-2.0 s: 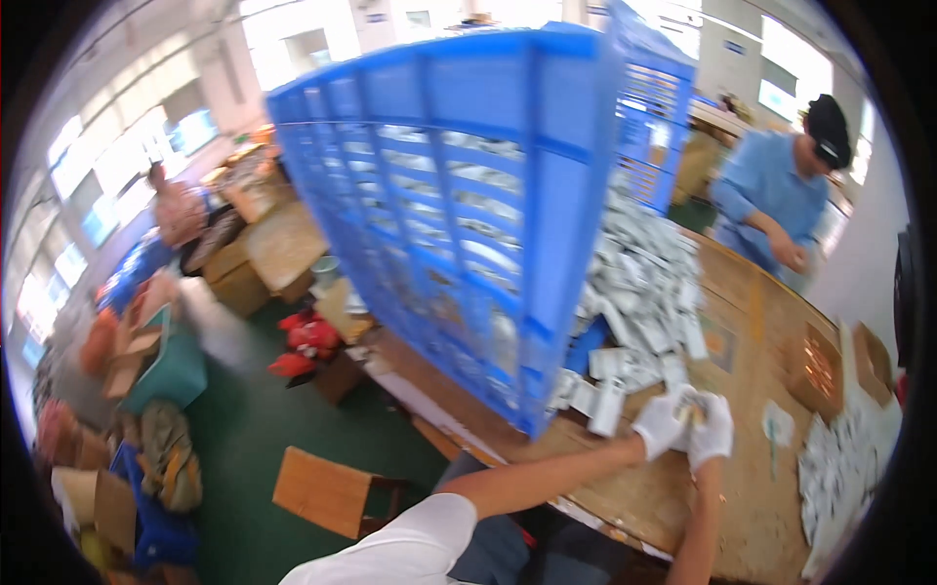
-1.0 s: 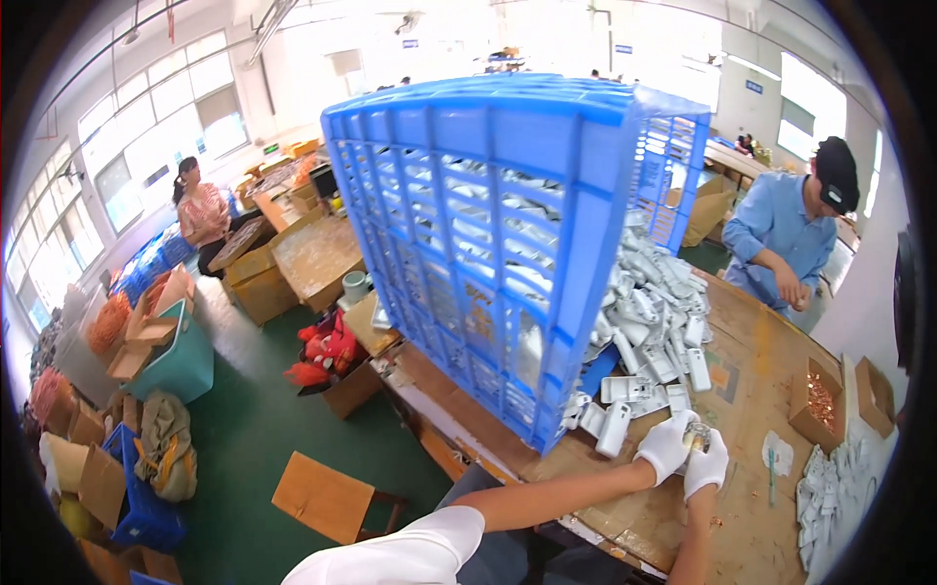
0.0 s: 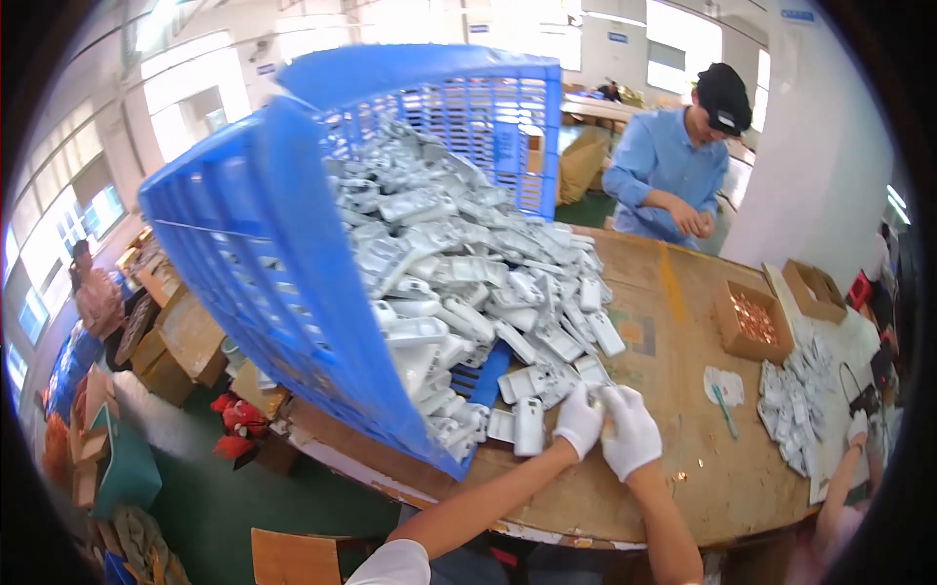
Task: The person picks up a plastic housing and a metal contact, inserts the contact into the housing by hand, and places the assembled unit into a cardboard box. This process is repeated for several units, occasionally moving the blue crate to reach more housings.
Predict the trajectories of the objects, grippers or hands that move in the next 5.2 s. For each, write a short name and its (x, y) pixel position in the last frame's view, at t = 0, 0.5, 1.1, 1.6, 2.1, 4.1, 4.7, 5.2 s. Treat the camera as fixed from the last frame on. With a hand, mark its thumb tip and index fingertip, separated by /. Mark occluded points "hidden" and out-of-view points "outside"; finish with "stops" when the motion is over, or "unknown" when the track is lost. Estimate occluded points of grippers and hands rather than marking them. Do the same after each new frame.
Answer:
white plastic housing: (602, 401) (606, 390) (609, 384) (612, 386) (590, 394) (574, 376) (790, 391) hidden
white plastic housing: hidden hidden hidden hidden hidden hidden (515, 382) (538, 435)
left hand: (600, 398)/(596, 391) (604, 390)/(604, 380) (607, 384)/(609, 374) (612, 384)/(612, 371) (590, 388)/(598, 382) (576, 372)/(575, 344) (525, 423)/(527, 389) (538, 439)/(554, 408)
right hand: (608, 422)/(608, 391) (607, 416)/(617, 395) (603, 406)/(604, 393) (604, 410)/(617, 393) (589, 412)/(601, 391) (598, 390)/(600, 377) (785, 398)/(793, 393) (654, 451)/(655, 437)

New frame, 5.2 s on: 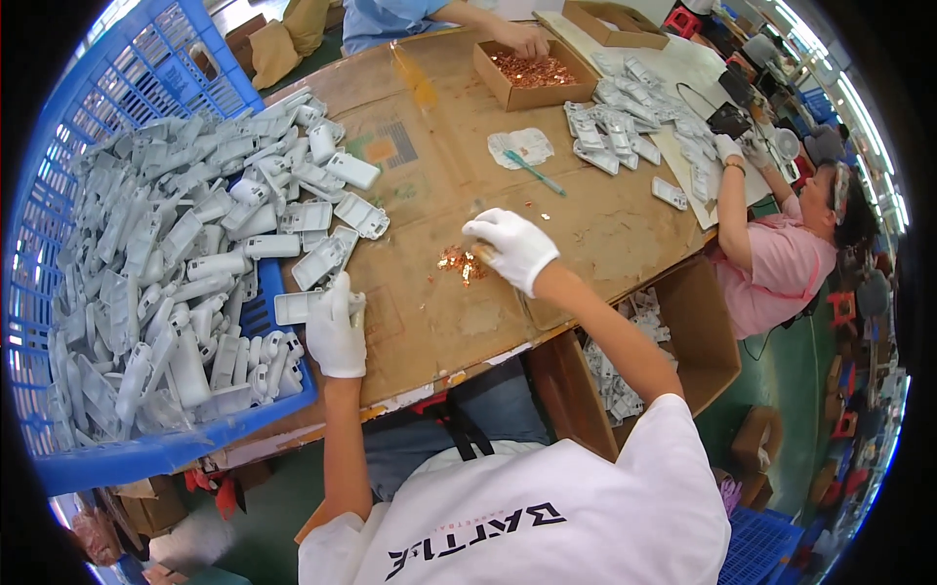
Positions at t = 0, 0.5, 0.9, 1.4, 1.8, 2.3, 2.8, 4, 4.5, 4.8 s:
white plastic housing: (353, 304) (382, 301) (378, 296) (378, 307) (385, 308) (381, 323) (400, 378) (466, 481) stops
small copper contact: hidden hidden hidden hidden hidden hidden (414, 380) (467, 486) hidden hidden
left hand: (360, 305)/(345, 274) (377, 328)/(374, 296) (359, 307)/(359, 287) (385, 322)/(358, 280) (387, 324)/(364, 279) (389, 332)/(376, 299) (415, 377)/(396, 355) (451, 489)/(455, 465) (437, 477)/(446, 449) (444, 476)/(453, 452)
right hand: (478, 249)/(470, 234) (462, 247)/(460, 240) (482, 234)/(482, 223) (485, 217)/(483, 205) (464, 232)/(447, 229) (455, 242)/(452, 229) (415, 376)/(410, 364) (470, 480)/(466, 474) (466, 488)/(453, 469) (465, 490)/(459, 469)

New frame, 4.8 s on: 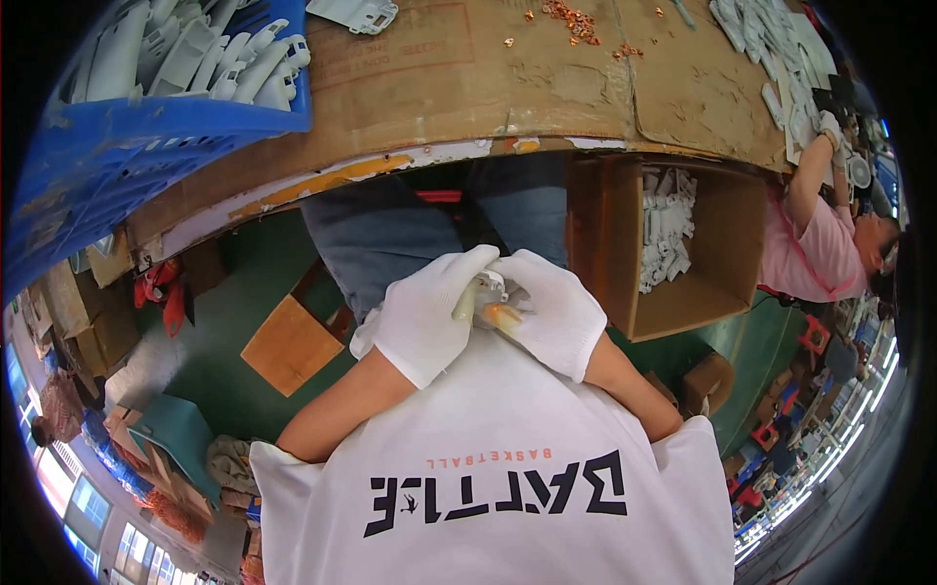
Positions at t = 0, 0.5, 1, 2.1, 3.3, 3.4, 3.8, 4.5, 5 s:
white plastic housing: (489, 290) (508, 291) (500, 321) (510, 318) (506, 299) (508, 254) (745, 27) hidden hidden
white plastic housing: (351, 12) (351, 12) (351, 12) (351, 12) (351, 12) (351, 12) (334, 10) (409, 50) (417, 49)
left hand: (463, 286)/(487, 252) (480, 286)/(493, 260) (488, 313)/(492, 277) (486, 286)/(509, 269) (493, 254)/(511, 241) (489, 205)/(504, 194) (396, 56)/(377, 16) (391, 57)/(413, 30) (414, 51)/(405, 46)
right hand: (491, 312)/(487, 280) (504, 307)/(499, 278) (533, 334)/(511, 305) (534, 337)/(515, 304) (521, 313)/(505, 284) (520, 265)/(502, 230) (757, 26)/(756, 21) (632, 24)/(622, 19) (630, 15)/(633, 13)

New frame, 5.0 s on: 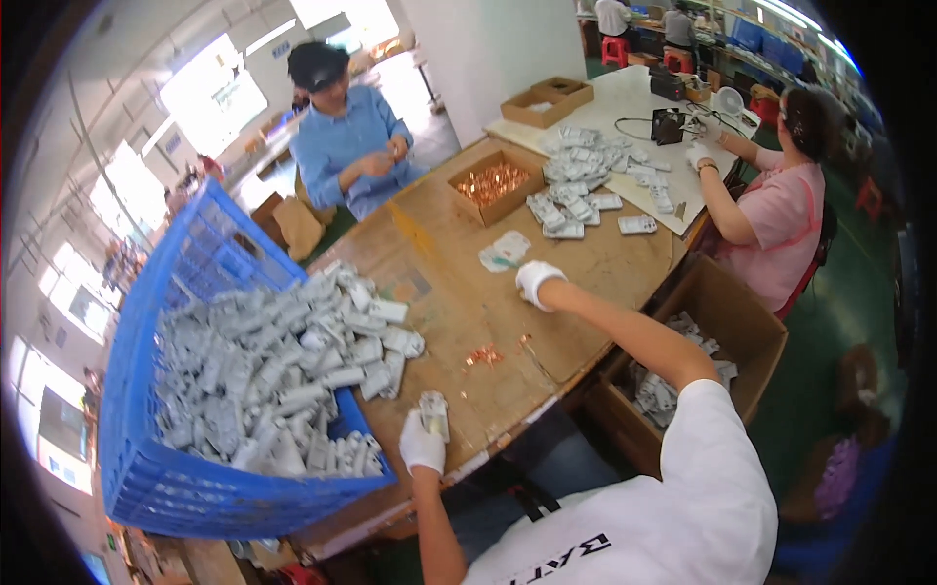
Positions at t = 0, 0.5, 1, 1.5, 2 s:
white plastic housing: (435, 414) (435, 427) (458, 447) (481, 454) (483, 487)
small copper contact: hidden hidden hidden (486, 425) (489, 485)
left hand: (433, 418)/(427, 416) (435, 431)/(417, 398) (464, 451)/(447, 425) (485, 457)/(461, 438) (495, 491)/(467, 474)
right hand: (524, 295)/(526, 289) (528, 289)/(529, 277) (521, 288)/(519, 285) (483, 424)/(476, 418) (489, 483)/(486, 473)

